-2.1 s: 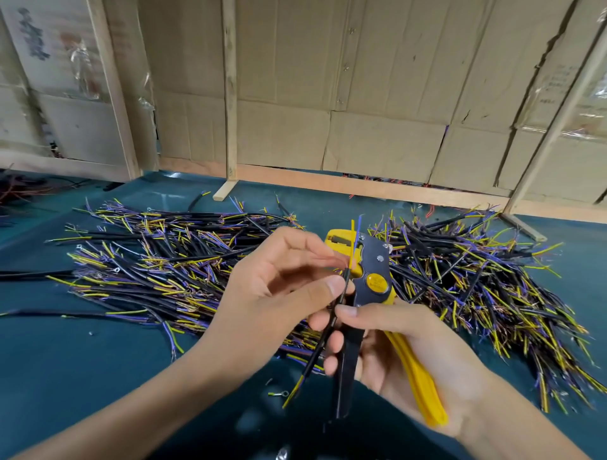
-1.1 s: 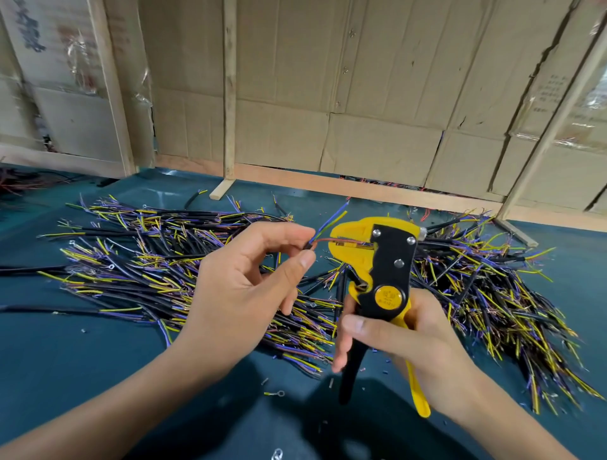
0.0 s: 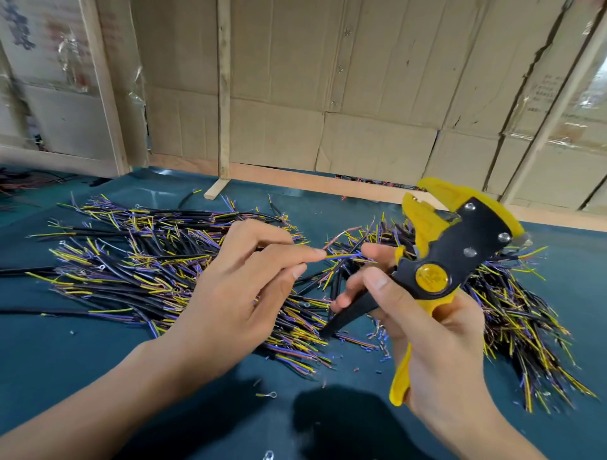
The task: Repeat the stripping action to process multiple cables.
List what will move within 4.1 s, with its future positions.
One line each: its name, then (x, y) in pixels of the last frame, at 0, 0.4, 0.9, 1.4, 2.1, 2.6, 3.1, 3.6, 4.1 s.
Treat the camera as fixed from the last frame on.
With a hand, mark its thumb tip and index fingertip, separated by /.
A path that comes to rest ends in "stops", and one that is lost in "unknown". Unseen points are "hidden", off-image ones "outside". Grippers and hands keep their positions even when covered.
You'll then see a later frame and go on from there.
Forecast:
yellow and black wire stripper: (432, 278) (419, 281) (383, 291) (369, 307) (406, 275) (511, 250) (448, 256) (431, 267) (407, 275)
short black three-core cable: (302, 265) (301, 261) (269, 253) (251, 260) (305, 290) (430, 238) hidden hidden hidden
short black three-core cable: hidden hidden hidden hidden hidden (278, 290) (306, 264) (307, 289) (306, 276)
left hand: (291, 262)/(312, 243) (289, 263)/(313, 238) (277, 244)/(294, 228) (272, 237)/(289, 218) (308, 283)/(324, 261) (277, 285)/(288, 274) (284, 271)/(298, 261) (323, 295)/(337, 278) (322, 266)/(331, 265)
right hand: (371, 281)/(359, 255) (365, 285)/(357, 271) (329, 309)/(324, 304) (323, 326)/(313, 322) (349, 279)/(334, 263) (450, 238)/(458, 238) (387, 268)/(396, 257) (370, 277)/(379, 266) (342, 297)/(353, 272)

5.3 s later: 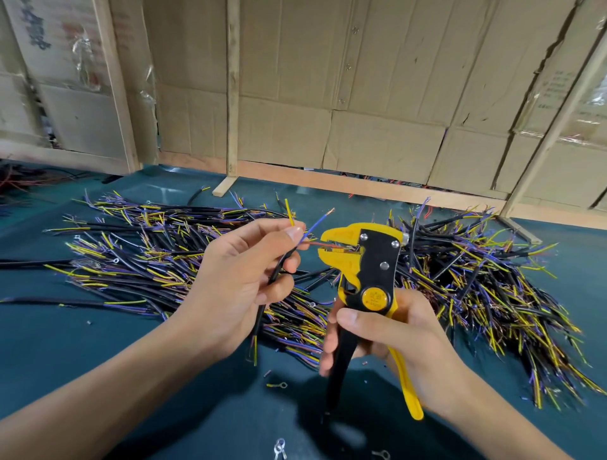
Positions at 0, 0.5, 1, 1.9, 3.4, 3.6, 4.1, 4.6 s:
yellow and black wire stripper: (374, 300) (387, 286) (380, 298) (434, 261) (439, 272) (435, 269) (401, 285) (385, 306)
short black three-core cable: (275, 275) (269, 262) (271, 259) (325, 271) hidden hidden hidden hidden
short black three-core cable: hidden hidden hidden hidden (322, 278) (315, 272) (301, 250) (269, 272)
left hand: (299, 235)/(304, 235) (298, 243)/(300, 237) (294, 244)/(295, 237) (311, 270)/(318, 243) (329, 277)/(340, 269) (335, 277)/(336, 272) (312, 250)/(314, 245) (293, 230)/(299, 225)
right hand: (337, 313)/(334, 329) (365, 316)/(340, 313) (352, 329)/(337, 327) (380, 266)/(383, 267) (367, 279)/(383, 268) (368, 278)/(378, 266) (347, 294)/(347, 291) (339, 310)/(333, 309)

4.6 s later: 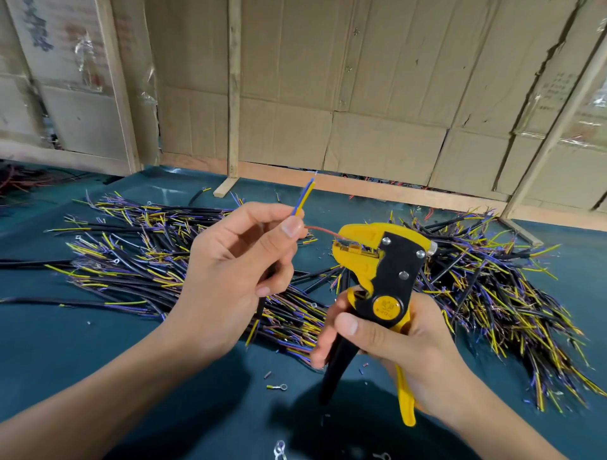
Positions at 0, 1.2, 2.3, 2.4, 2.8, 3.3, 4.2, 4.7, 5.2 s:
yellow and black wire stripper: (386, 307) (396, 304) (407, 297) (408, 298) (393, 304) (389, 313) (413, 308) (439, 273) (522, 248)
short black three-core cable: (268, 273) (267, 282) (281, 253) (284, 258) (264, 247) (270, 257) (282, 267) (322, 279) (447, 237)
left hand: (292, 230)/(300, 226) (298, 234)/(303, 228) (294, 246)/(305, 239) (296, 249)/(307, 242) (286, 231)/(297, 227) (298, 242)/(307, 232) (311, 256)/(315, 244) (324, 290)/(335, 251) (288, 299)/(296, 296)
right hand: (339, 312)/(333, 310) (353, 311)/(340, 319) (360, 301)/(353, 313) (362, 296)/(356, 313) (348, 309)/(344, 321) (344, 316)/(342, 327) (355, 318)/(362, 342) (377, 273)/(382, 270) (466, 239)/(489, 224)

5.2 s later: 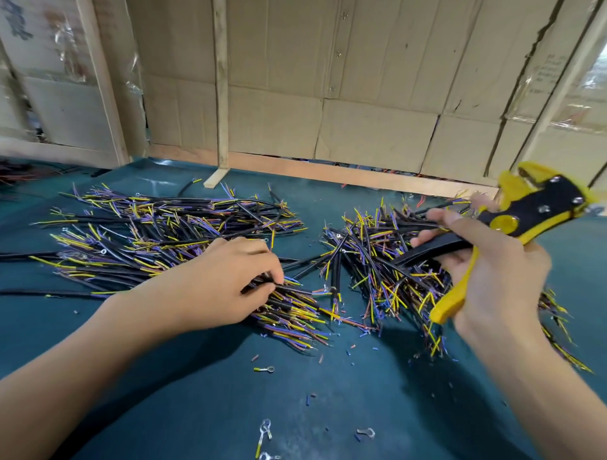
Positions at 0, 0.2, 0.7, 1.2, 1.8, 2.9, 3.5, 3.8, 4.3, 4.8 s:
yellow and black wire stripper: (504, 226) (448, 240) (401, 261) (413, 255) (401, 260) (377, 280) (378, 283) (374, 282) (377, 278) (364, 288)
black cable with ring terminal: (264, 281) (258, 283) (317, 249) (331, 261) (336, 286) (330, 332) (329, 323) (317, 332) (294, 320) (254, 283)
left hand: (276, 284)/(284, 281) (272, 284)/(280, 281) (297, 259)/(309, 252) (322, 295)/(328, 297) (329, 312)/(326, 326) (323, 265)/(309, 255) (316, 268)/(322, 262) (321, 272)/(326, 272) (320, 272)/(327, 272) (284, 227)/(294, 228)
right hand: (450, 219)/(472, 204) (402, 238)/(410, 217) (353, 259)/(357, 260) (356, 252)/(370, 253) (340, 274)/(356, 256) (309, 301)/(328, 282) (330, 275)/(332, 273) (330, 279)/(326, 264) (340, 266)/(340, 275) (342, 304)/(323, 301)

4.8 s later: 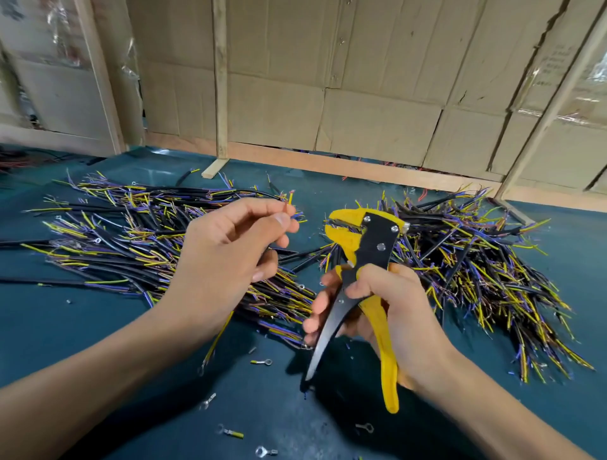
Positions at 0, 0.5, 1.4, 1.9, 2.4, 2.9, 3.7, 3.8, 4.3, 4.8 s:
yellow and black wire stripper: (365, 280) (356, 277) (359, 286) (357, 286) (367, 270) (354, 281) (355, 290) (356, 288) (366, 288) (385, 265)
black cable with ring terminal: (251, 273) (241, 266) (253, 235) (284, 228) (267, 211) (263, 206) (272, 216) (277, 218) (278, 227) (293, 274)
left hand: (283, 217)/(294, 217) (276, 218)/(288, 215) (291, 226)/(276, 196) (290, 219)/(279, 206) (273, 210)/(288, 192) (269, 206)/(283, 198) (282, 213)/(295, 208) (286, 219)/(300, 212) (293, 226)/(282, 215) (317, 267)/(324, 256)
right hand: (342, 296)/(322, 293) (325, 263)/(299, 304) (317, 287)/(305, 321) (317, 292)/(319, 330) (334, 272)/(313, 298) (323, 284)/(299, 312) (312, 300)/(307, 311) (312, 300)/(306, 313) (328, 316)/(330, 330) (330, 256)/(316, 264)

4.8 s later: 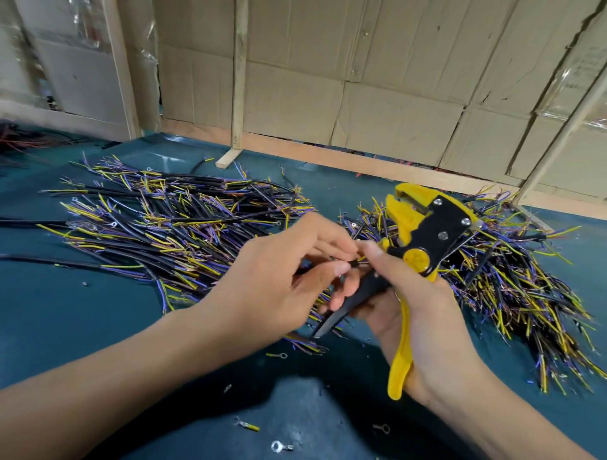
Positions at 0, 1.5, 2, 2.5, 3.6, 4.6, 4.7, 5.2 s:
yellow and black wire stripper: (415, 263) hidden (457, 244) (416, 258) (391, 282) (395, 279) (392, 281) (408, 274)
short black three-core cable: hidden hidden (323, 245) (311, 230) (298, 211) (286, 219) (288, 220) (295, 225)

